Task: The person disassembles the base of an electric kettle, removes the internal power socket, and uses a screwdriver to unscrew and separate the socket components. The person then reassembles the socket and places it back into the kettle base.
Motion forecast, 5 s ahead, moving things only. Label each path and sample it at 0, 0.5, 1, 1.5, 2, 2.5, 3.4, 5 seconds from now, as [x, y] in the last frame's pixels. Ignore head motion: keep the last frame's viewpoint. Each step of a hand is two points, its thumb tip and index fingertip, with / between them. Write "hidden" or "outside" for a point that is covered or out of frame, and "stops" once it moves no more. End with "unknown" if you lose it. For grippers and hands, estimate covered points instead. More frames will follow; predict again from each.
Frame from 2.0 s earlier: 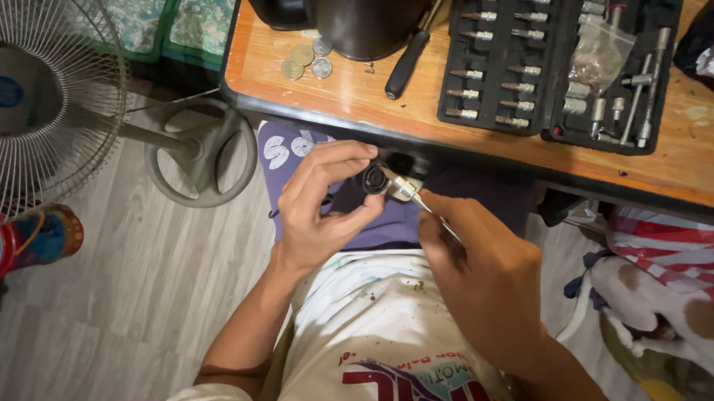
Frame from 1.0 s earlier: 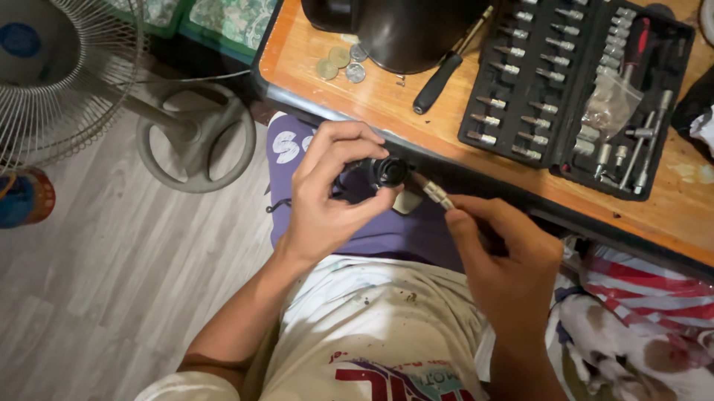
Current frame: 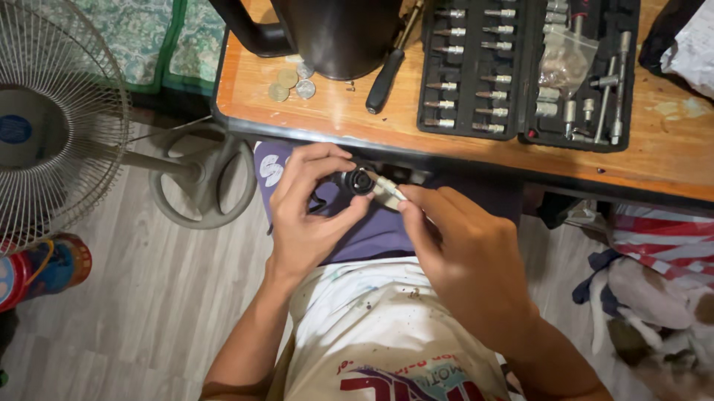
round black kettle power socket with cord: [359, 180] [362, 186] [364, 185] [362, 183] [361, 189] [362, 190] [302, 188] [199, 190]
chrome socket driver with screwdriver bit: [404, 200] [406, 200] [410, 202] [414, 198] [406, 200] [651, 144] hidden hidden
left hand: [365, 194]/[347, 165] [365, 200]/[349, 170] [364, 198]/[352, 169] [361, 200]/[351, 169] [362, 205]/[354, 178] [372, 206]/[353, 173] [321, 204]/[287, 175] [222, 199]/[186, 175]
right hand: [408, 209]/[406, 194] [409, 212]/[408, 189] [413, 213]/[415, 195] [420, 213]/[418, 187] [408, 213]/[410, 197] [663, 139]/[663, 144] [570, 141]/[564, 135] unknown

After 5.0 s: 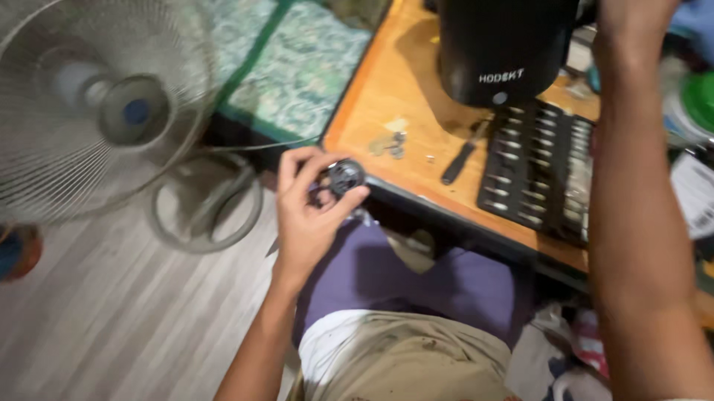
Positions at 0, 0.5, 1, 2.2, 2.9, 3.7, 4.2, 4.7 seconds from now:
round black kettle power socket with cord: [346, 177] [373, 165] [410, 161] [442, 163] [493, 121] [443, 122] [438, 129] [442, 134]
black electric kettle: hidden [426, 36] [416, 52] stops
left hand: [362, 190]/[344, 161] [386, 186]/[368, 150] [423, 184]/[409, 145] [279, 234]/[279, 215] [255, 180]/[273, 167] outside outside/[297, 2] outside

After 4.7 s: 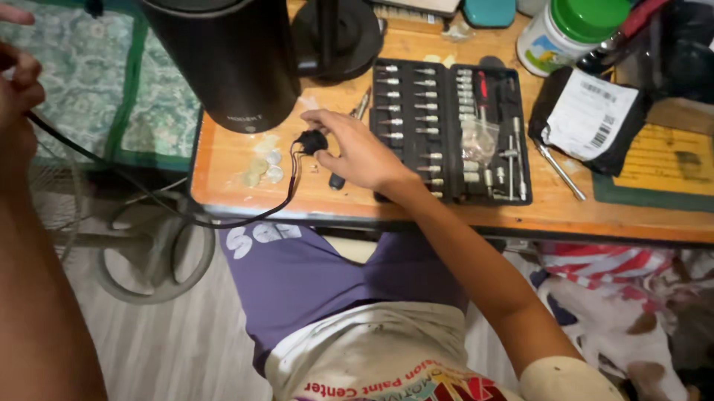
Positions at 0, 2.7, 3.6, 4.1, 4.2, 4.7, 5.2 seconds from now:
round black kettle power socket with cord: [312, 141] hidden [295, 235] [277, 248] [268, 257] [265, 251] [289, 237]
left hand: [3, 37]/[39, 49] outside/[1, 153] [176, 315]/[196, 285] [271, 306]/[240, 274] [278, 295]/[247, 267] [273, 267]/[255, 231] [293, 260]/[281, 221]
right hand: [319, 156]/[309, 115] [295, 214]/[303, 219] [299, 244]/[292, 224] [269, 275]/[278, 237] [257, 282]/[269, 239] [281, 269]/[275, 230] [316, 261]/[313, 244]

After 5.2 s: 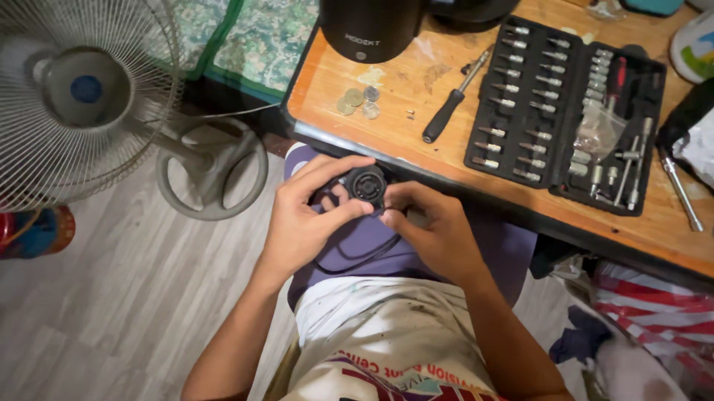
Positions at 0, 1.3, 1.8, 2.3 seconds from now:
round black kettle power socket with cord: [367, 185] [455, 170] [439, 179] [436, 192]
left hand: [367, 209]/[366, 165] [431, 235]/[437, 201] [421, 209]/[425, 200] [411, 200]/[414, 195]
right hand: [385, 219]/[387, 201] [443, 210]/[446, 205] [429, 214]/[431, 209] [432, 216]/[458, 189]

